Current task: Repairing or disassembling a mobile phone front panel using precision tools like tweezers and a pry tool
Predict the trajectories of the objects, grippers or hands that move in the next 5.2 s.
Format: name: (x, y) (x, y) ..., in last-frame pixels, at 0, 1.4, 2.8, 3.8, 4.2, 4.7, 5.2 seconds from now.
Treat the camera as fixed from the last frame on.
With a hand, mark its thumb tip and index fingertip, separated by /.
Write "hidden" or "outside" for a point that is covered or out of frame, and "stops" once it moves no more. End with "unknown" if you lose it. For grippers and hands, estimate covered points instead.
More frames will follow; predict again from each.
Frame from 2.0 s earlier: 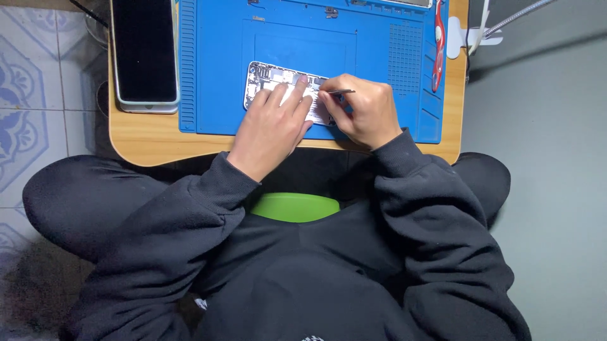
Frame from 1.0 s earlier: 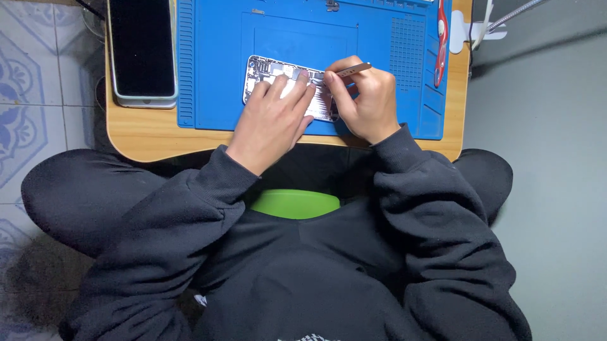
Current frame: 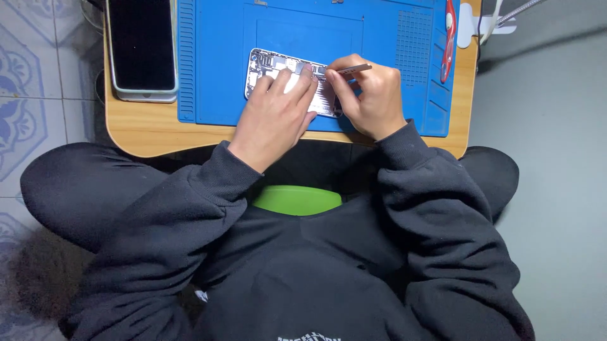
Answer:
metal tweezers: (345, 71) (337, 65) (369, 52) (422, 49) (400, 76) stops
left hand: (316, 112)/(311, 77) (315, 113)/(311, 75) (316, 112)/(312, 79) (334, 134)/(330, 87) (332, 135)/(328, 87) (301, 96)/(293, 62) (296, 75)/(298, 71)
right hand: (329, 70)/(329, 72) (323, 69)/(324, 69) (347, 54)/(347, 78) (408, 42)/(404, 41) (385, 72)/(385, 73) (384, 71)/(381, 77) (382, 68)/(382, 79)

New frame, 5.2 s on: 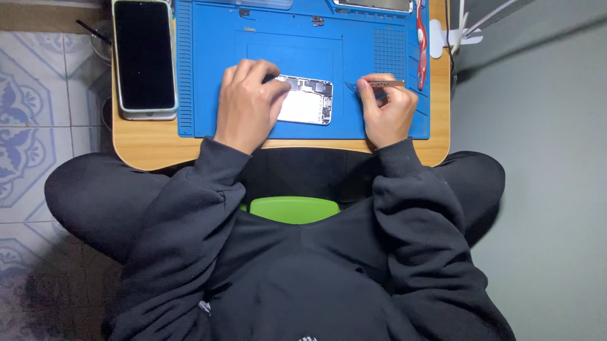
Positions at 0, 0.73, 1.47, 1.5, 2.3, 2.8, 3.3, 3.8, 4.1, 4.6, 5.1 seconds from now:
metal tweezers: (377, 83) (372, 83) (352, 102) (352, 103) (360, 78) (353, 111) (354, 115) (357, 100) (357, 97) (351, 91) (336, 72)
left hand: (285, 90)/(286, 86) (287, 87)/(288, 86) (314, 98)/(313, 100) (312, 97)/(313, 100) (303, 93)/(307, 85) (304, 95)/(307, 88) (309, 96)/(314, 90) (309, 93)/(311, 87) (308, 96)/(311, 86) (306, 90)/(307, 76) (293, 88)/(293, 86)
right hand: (362, 79)/(363, 89) (357, 78)/(358, 85) (330, 98)/(330, 98) (329, 99)/(329, 99) (335, 75)/(335, 76) (332, 106)/(327, 106) (331, 104)/(327, 106) (328, 94)/(331, 96) (329, 90)/(329, 92) (325, 86)/(327, 88) (319, 69)/(318, 74)

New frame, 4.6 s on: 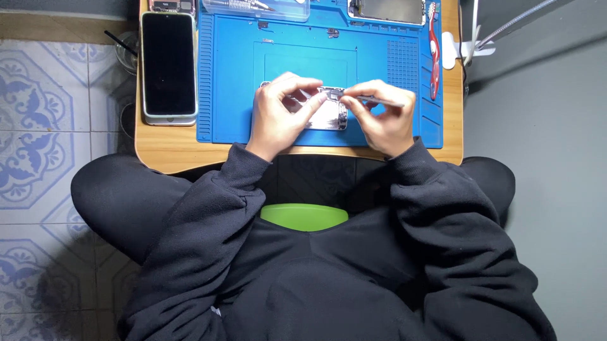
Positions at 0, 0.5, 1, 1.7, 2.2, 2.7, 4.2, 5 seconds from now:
metal tweezers: (366, 99) (351, 80) (345, 82) (348, 81) (346, 82) (431, 56) (411, 61) (411, 61)
blue precision screwdriver: hidden hidden hidden hidden hidden hidden outside (323, 14)
left hand: (322, 97)/(324, 83) (309, 95)/(309, 94) (312, 92)/(307, 94) (311, 93)/(307, 93) (311, 93)/(307, 93) (303, 92)/(310, 91) (301, 102)/(307, 97) (300, 104)/(310, 92)
right hand: (342, 93)/(344, 95) (335, 78)/(334, 82) (328, 80)/(331, 87) (330, 79)/(331, 87) (328, 81)/(330, 87) (443, 34)/(428, 20) outside (320, 13)/(318, 9)

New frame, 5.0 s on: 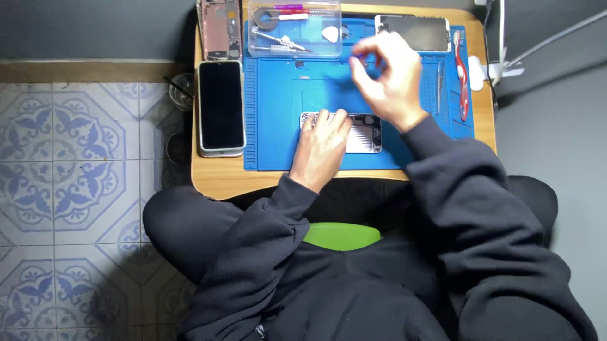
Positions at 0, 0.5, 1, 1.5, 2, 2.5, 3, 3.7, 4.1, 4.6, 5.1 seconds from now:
blue precision screwdriver: (358, 59) (374, 85) (369, 98) (367, 102) (364, 105) (370, 101) stops
left hand: (335, 134)/(345, 123) (342, 135)/(348, 122) (345, 133)/(347, 123) (348, 133)/(346, 118) (347, 132)/(344, 120) (349, 128)/(344, 124) stops
right hand: (355, 57)/(354, 55) (368, 90)/(373, 70) (366, 103)/(368, 87) (358, 108)/(378, 90) (355, 110)/(374, 93) (357, 109)/(381, 88) stops

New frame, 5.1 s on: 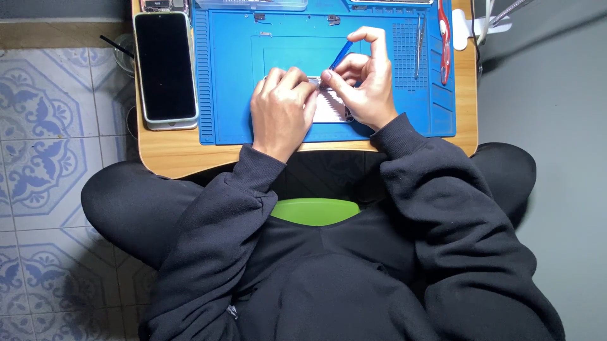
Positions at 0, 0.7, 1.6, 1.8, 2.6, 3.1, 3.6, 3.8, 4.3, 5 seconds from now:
blue precision screwdriver: (338, 60) (337, 60) (340, 59) (340, 57) (332, 63) (331, 63) (329, 63) (330, 63) (329, 62) (326, 69)
left hand: (317, 90)/(313, 90) (319, 88)/(311, 92) (317, 91)/(309, 92) (312, 87)/(309, 91) (314, 87)/(306, 94) (314, 87)/(308, 91) (316, 96)/(311, 96) (338, 119)/(326, 90) (352, 133)/(326, 94) (351, 132)/(325, 96)
right hand: (322, 73)/(348, 44) (321, 75)/(348, 46) (323, 72)/(349, 42) (329, 63)/(352, 43) (323, 70)/(341, 50) (322, 71)/(340, 50) (323, 67)/(333, 49) (324, 65)/(333, 53) (327, 57)/(331, 57) (325, 65)/(317, 58)

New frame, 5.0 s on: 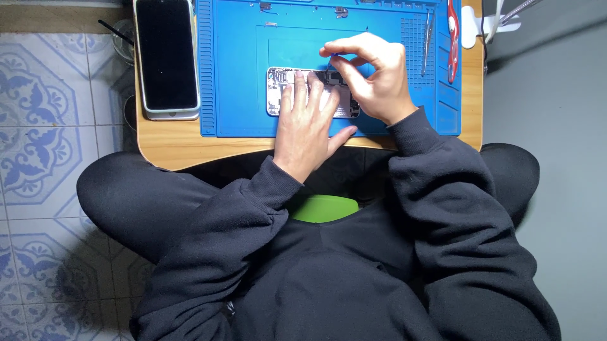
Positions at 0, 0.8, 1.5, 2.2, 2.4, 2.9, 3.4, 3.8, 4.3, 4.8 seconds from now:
blue precision screwdriver: (333, 61) (332, 54) (333, 55) (329, 64) (329, 60) (330, 56) (335, 52) (363, 23) outside outside
left hand: (355, 127)/(329, 89) (357, 128)/(330, 91) (358, 133)/(333, 96) (352, 122)/(325, 89) (331, 103)/(319, 81) (302, 79)/(301, 66) (303, 77)/(302, 73) (297, 77)/(300, 74) stops
right hand: (333, 56)/(324, 49) (332, 51)/(323, 35) (331, 51)/(330, 43) (318, 61)/(328, 57) (326, 53)/(330, 44) (328, 53)/(334, 43) (330, 53)/(336, 36) (369, 24)/(384, 25) outside outside

